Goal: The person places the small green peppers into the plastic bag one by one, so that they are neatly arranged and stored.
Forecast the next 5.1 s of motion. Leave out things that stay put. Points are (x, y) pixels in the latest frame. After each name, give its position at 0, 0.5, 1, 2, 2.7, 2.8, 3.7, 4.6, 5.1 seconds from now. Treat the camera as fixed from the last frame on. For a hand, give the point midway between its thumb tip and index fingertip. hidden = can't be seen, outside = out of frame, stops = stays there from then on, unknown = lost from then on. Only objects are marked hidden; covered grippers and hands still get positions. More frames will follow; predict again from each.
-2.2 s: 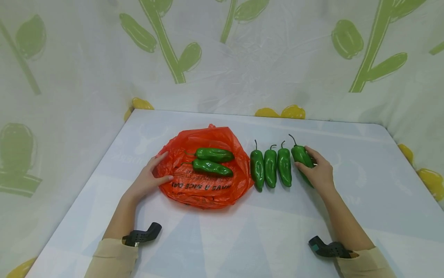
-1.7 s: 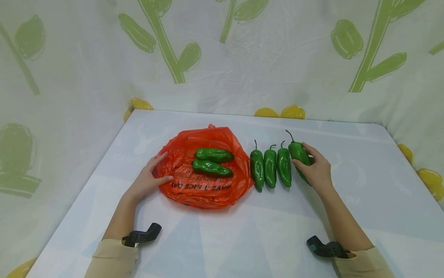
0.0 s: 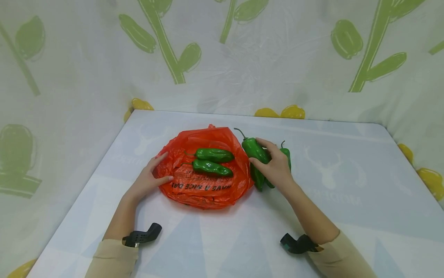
green pepper: (256, 152) (240, 154) (222, 160) (203, 178) (204, 173) (204, 170) (207, 168) (206, 173) (207, 169)
green pepper: (212, 168) (212, 168) (212, 168) (212, 168) (204, 159) (205, 157) (207, 155) (211, 158) (211, 158)
right hand: (252, 150) (235, 153) (216, 159) (196, 180) (199, 173) (200, 171) (201, 169) (201, 175) (204, 173)

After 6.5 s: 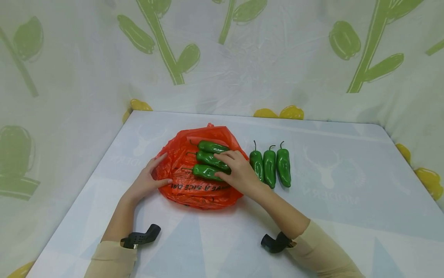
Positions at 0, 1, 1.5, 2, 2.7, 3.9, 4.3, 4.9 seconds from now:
green pepper: (284, 167) (284, 167) (284, 167) (284, 167) (284, 167) (289, 165) (291, 164) (292, 160)
right hand: (213, 166) (241, 157) (261, 154) (283, 152) (286, 155) (283, 160) (285, 158) (285, 153)

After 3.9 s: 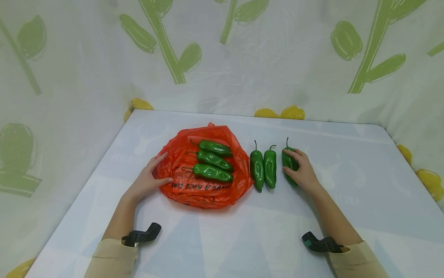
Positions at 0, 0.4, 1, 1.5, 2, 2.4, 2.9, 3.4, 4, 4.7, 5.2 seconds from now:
green pepper: (289, 165) (291, 164) (292, 160) (286, 156) (275, 152) (263, 151) (242, 153) (220, 160) (204, 170) (203, 181) (203, 184)
right hand: (283, 160) (286, 158) (286, 153) (279, 153) (268, 152) (257, 153) (234, 157) (213, 167) (199, 179) (198, 188) (197, 188)

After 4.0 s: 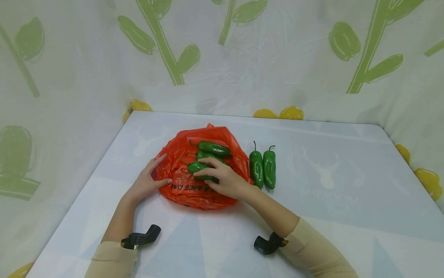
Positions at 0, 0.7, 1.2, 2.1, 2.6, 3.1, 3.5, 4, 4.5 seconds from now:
green pepper: (204, 171) (203, 182) (203, 185) stops
right hand: (199, 180) (198, 190) (197, 190) (203, 183) (215, 174) (233, 166) (250, 161) (263, 157) (265, 158)

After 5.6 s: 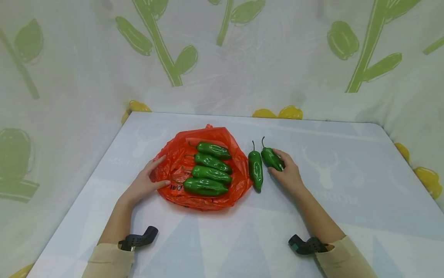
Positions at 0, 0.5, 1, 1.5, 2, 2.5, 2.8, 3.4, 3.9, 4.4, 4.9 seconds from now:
green pepper: (273, 160) (273, 157) (270, 153) (261, 148) (251, 144) (235, 143) (225, 143) (213, 150) stops
right hand: (271, 159) (270, 157) (266, 152) (258, 147) (247, 142) (230, 143) (220, 144) (210, 150) (209, 152) (211, 151) (212, 148)

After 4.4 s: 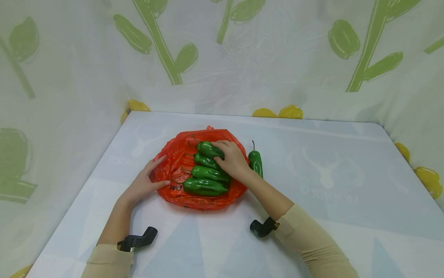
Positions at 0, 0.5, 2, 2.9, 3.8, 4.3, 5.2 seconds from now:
right hand: (211, 151) (212, 148) (239, 144) (259, 148) (251, 160) (249, 163) (254, 161)

